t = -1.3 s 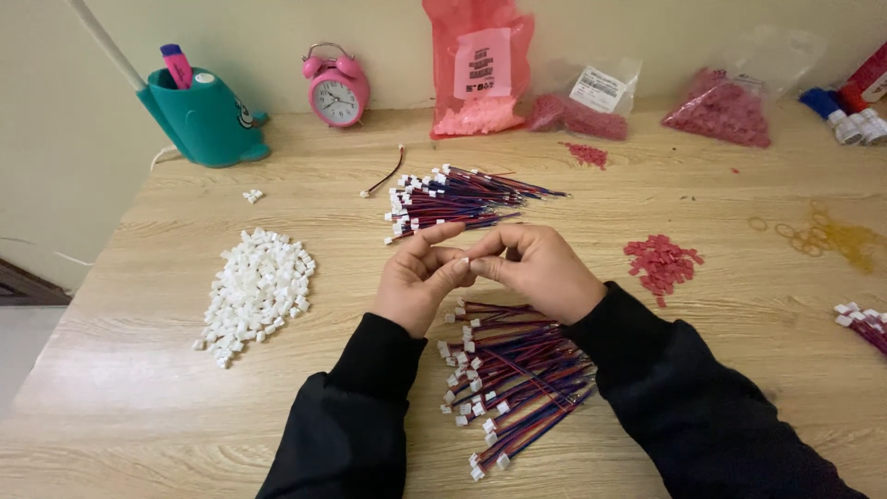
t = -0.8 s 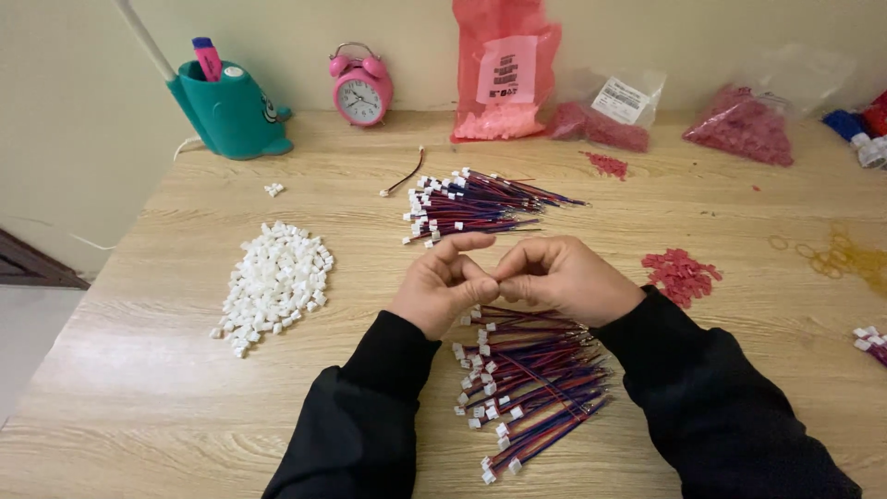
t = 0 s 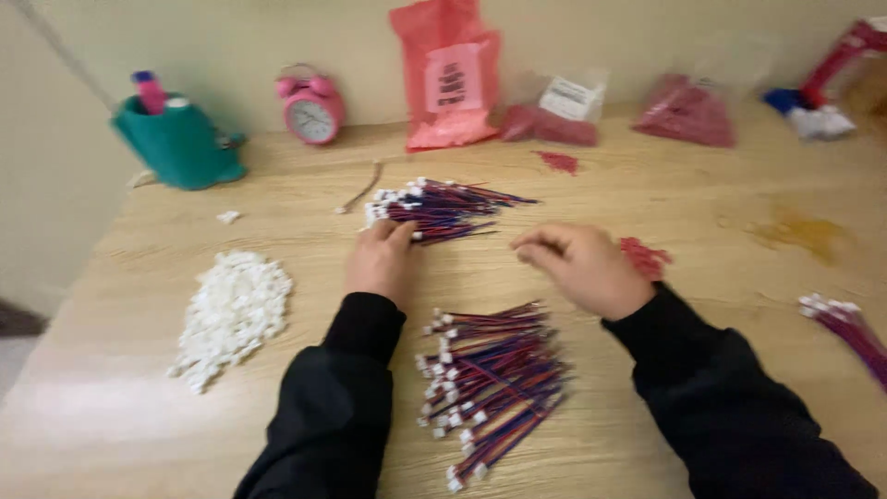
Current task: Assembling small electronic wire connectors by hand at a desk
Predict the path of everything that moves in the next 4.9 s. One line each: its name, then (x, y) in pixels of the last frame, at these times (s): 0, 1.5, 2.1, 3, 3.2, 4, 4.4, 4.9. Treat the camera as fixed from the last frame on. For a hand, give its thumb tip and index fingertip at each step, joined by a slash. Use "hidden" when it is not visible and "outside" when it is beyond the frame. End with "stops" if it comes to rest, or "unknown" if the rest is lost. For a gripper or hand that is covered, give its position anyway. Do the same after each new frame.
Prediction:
red and blue wire with white connector: (450, 236) (473, 263) (439, 275) (464, 257) (455, 273) (464, 277) stops
small red plastic clip: hidden (542, 281) (450, 270) (442, 270) (434, 277) (439, 280) (434, 281) hidden
left hand: (418, 247)/(414, 223) (431, 270)/(437, 258) (421, 265)/(423, 257) (432, 279)/(424, 256) (437, 282)/(426, 256) (432, 283)/(424, 256) stops
right hand: (525, 245)/(514, 243) (541, 292)/(540, 274) (448, 276)/(444, 260) (444, 283)/(436, 267) (436, 277)/(427, 273) stops

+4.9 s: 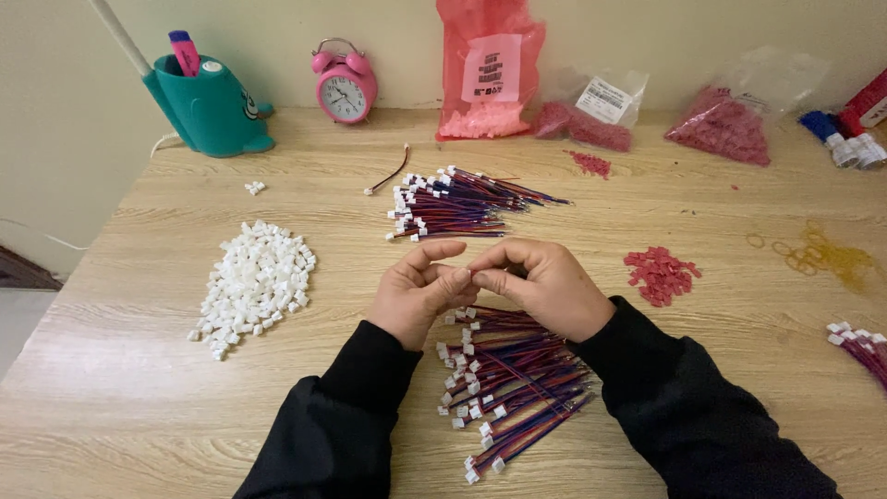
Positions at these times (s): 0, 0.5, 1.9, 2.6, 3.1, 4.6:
red and blue wire with white connector: (499, 273) (498, 286) (534, 298) hidden hidden hidden
red and blue wire with white connector: hidden hidden hidden (455, 232) (486, 243) (483, 265)
left hand: (466, 275)/(461, 249) (488, 294)/(489, 269) (397, 239)/(386, 219) (419, 237)/(414, 231) (455, 253)/(454, 242) (465, 273)/(463, 247)
right hand: (475, 274)/(468, 266) (481, 290)/(478, 284) (514, 299)/(506, 292) (710, 272)/(712, 271) (703, 265)/(709, 263) (471, 274)/(463, 260)

